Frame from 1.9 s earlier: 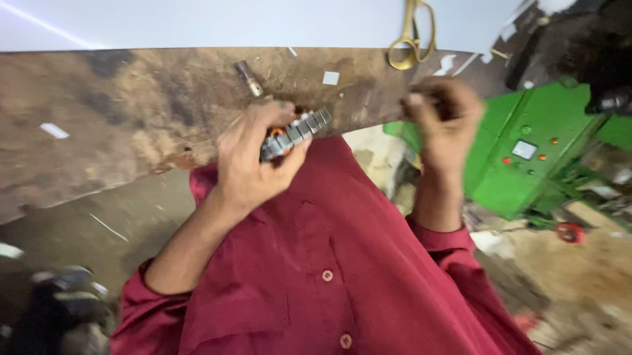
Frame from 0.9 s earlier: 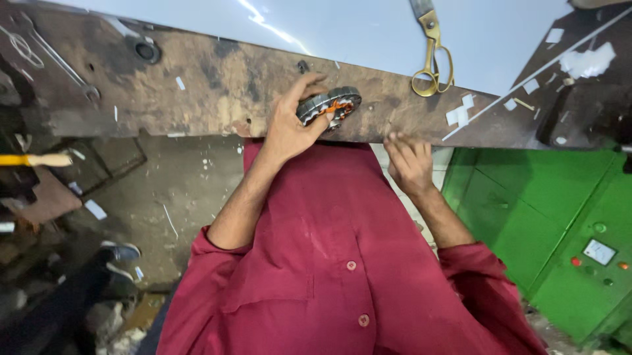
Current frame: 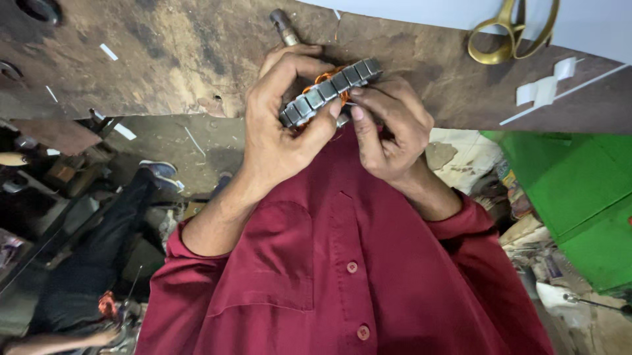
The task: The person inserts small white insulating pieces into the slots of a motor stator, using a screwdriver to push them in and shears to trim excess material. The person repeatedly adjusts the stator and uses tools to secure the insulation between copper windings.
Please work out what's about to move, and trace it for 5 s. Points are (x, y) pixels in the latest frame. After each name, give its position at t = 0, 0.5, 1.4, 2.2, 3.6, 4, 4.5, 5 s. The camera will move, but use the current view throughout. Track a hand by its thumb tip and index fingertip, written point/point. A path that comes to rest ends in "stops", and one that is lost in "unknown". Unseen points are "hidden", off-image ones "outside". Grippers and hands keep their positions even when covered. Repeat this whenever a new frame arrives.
motor stator with copper windings and shaft: (330, 93) (326, 101) (327, 101) (329, 93) (305, 65) (313, 65) (298, 76) (288, 63)
small white insulating piece: (350, 105) hidden hidden (413, 158) hidden hidden hidden hidden
left hand: (332, 105)/(327, 73) (331, 116)/(323, 78) (331, 116)/(326, 80) (328, 114)/(323, 78) (305, 91)/(298, 49) (311, 99)/(307, 50) (311, 89)/(303, 68) (296, 69)/(293, 62)
right hand: (359, 104)/(361, 91) (356, 114)/(358, 107) (362, 120)/(361, 113) (357, 127)/(366, 124) unknown

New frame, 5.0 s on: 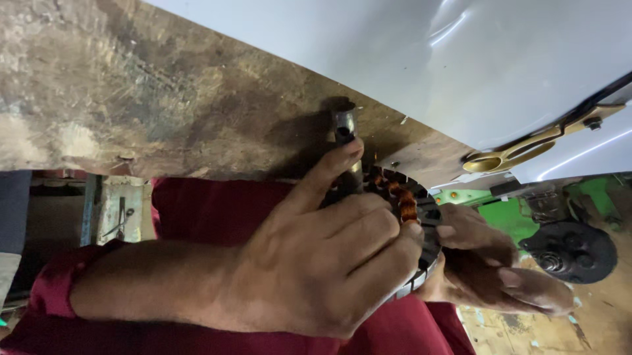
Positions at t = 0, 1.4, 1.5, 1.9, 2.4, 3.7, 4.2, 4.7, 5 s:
motor stator with copper windings and shaft: (383, 227) (322, 186) (315, 199) (346, 189) (298, 17) hidden (407, 240) (461, 285) (454, 279)
green-handled screwdriver: hidden hidden hidden hidden hidden hidden (375, 282) (406, 288) (406, 291)
left hand: (407, 251)/(406, 242) (319, 194)/(320, 176) (321, 195)/(323, 180) (365, 206)/(348, 174) (359, 24)/outside (338, 142)/(337, 101) (404, 245)/(419, 231) (451, 283)/(479, 286) (447, 276)/(475, 278)
right hand: (480, 293)/(518, 274) (366, 226)/(411, 201) (364, 231)/(405, 208) (364, 227)/(385, 219) (353, 243)/(370, 237) (448, 272)/(456, 280) (372, 289)/(381, 274) (389, 302)/(414, 288) (390, 306)/(415, 293)

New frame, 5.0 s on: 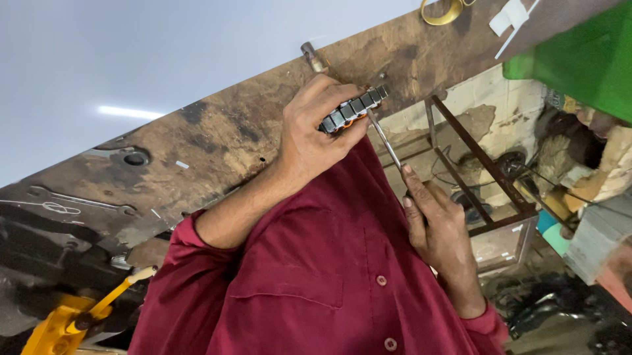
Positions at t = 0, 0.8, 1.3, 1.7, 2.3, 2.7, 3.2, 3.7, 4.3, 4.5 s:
motor stator with copper windings and shaft: (353, 110) (345, 93) (347, 89) (346, 91) (344, 93) (346, 94) (346, 83) (359, 85) (354, 109) (353, 113)
green-handled screwdriver: (402, 172) (399, 154) (400, 144) (403, 151) (376, 134) (377, 131) (385, 125) (585, 124) outside outside
left hand: (361, 116)/(356, 94) (355, 100)/(351, 76) (357, 96)/(352, 74) (349, 101)/(345, 78) (350, 98)/(345, 75) (355, 101)/(348, 78) (351, 91)/(345, 69) (368, 90)/(354, 73) (366, 115)/(352, 92) (365, 117)/(352, 94)
right hand: (406, 198)/(406, 165) (412, 206)/(404, 164) (417, 199)/(406, 160) (433, 218)/(414, 185) (392, 188)/(385, 136) (394, 186)/(382, 134) (407, 197)/(399, 137) (542, 142)/(562, 114) outside outside

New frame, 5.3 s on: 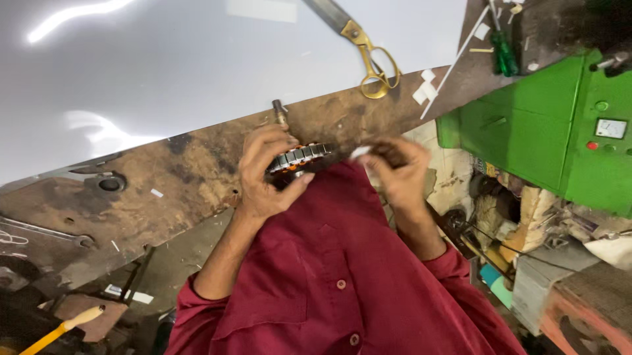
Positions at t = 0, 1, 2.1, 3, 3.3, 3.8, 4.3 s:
motor stator with copper windings and shaft: (298, 160) (290, 173) (270, 157) (264, 163) (249, 174) (237, 191) (235, 186)
small white insulating piece: (359, 152) hidden (322, 156) (310, 168) (291, 212) (276, 194) hidden
left hand: (309, 175)/(294, 148) (295, 191)/(279, 163) (278, 166)/(272, 150) (275, 170)/(271, 157) (255, 211)/(239, 188) (256, 201)/(231, 185) (246, 211)/(224, 173)

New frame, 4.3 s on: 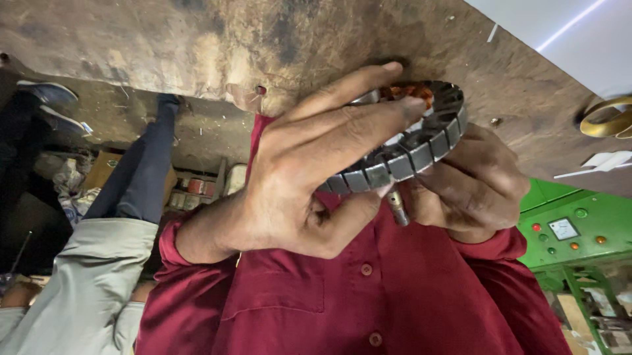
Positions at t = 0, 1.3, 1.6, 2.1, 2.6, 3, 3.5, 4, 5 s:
motor stator with copper windings and shaft: (393, 140) (407, 127) (405, 123) (384, 99) (366, 118) (368, 104) (367, 103) (396, 161) (439, 169)
left hand: (364, 184)/(408, 110) (382, 173)/(421, 101) (393, 162)/(422, 93) (387, 119)/(403, 67) (397, 134)/(411, 97) (414, 133)/(399, 132) (419, 129)/(402, 128) (425, 176)/(428, 160) (448, 203)/(474, 156)
right hand: (407, 162)/(422, 163) (435, 188)/(468, 178) (425, 194)/(446, 181) (419, 189)/(436, 172) (420, 193)/(451, 181) (526, 204)/(516, 169) (488, 167)/(480, 118) (457, 179)/(470, 150) (452, 171)/(476, 168)

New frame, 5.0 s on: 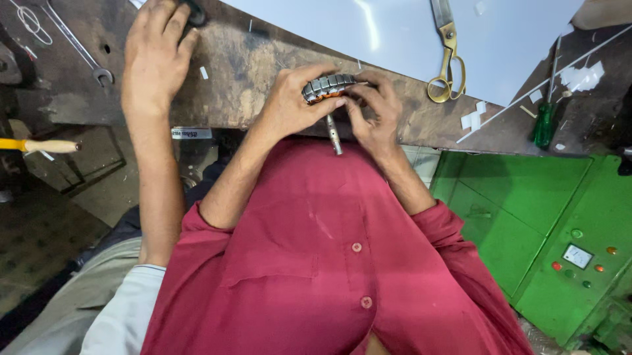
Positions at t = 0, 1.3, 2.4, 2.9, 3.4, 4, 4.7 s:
motor stator with copper windings and shaft: (333, 89) (330, 91) (313, 92) (315, 93) (316, 93) (315, 91) (343, 88)
green-handled screwdriver: (546, 106) (566, 125) (369, 132) (370, 131) (369, 130) (357, 127) (386, 123)
left hand: (342, 102)/(336, 68) (344, 100)/(336, 76) (324, 99)/(313, 78) (325, 102)/(317, 81) (326, 102)/(317, 79) (323, 97)/(314, 77) (352, 89)/(346, 68)
right hand: (349, 99)/(354, 87) (547, 76)/(569, 66) (379, 154)/(371, 127) (384, 153)/(373, 128) (385, 153)/(372, 129) (377, 162)/(363, 123) (392, 162)/(388, 122)

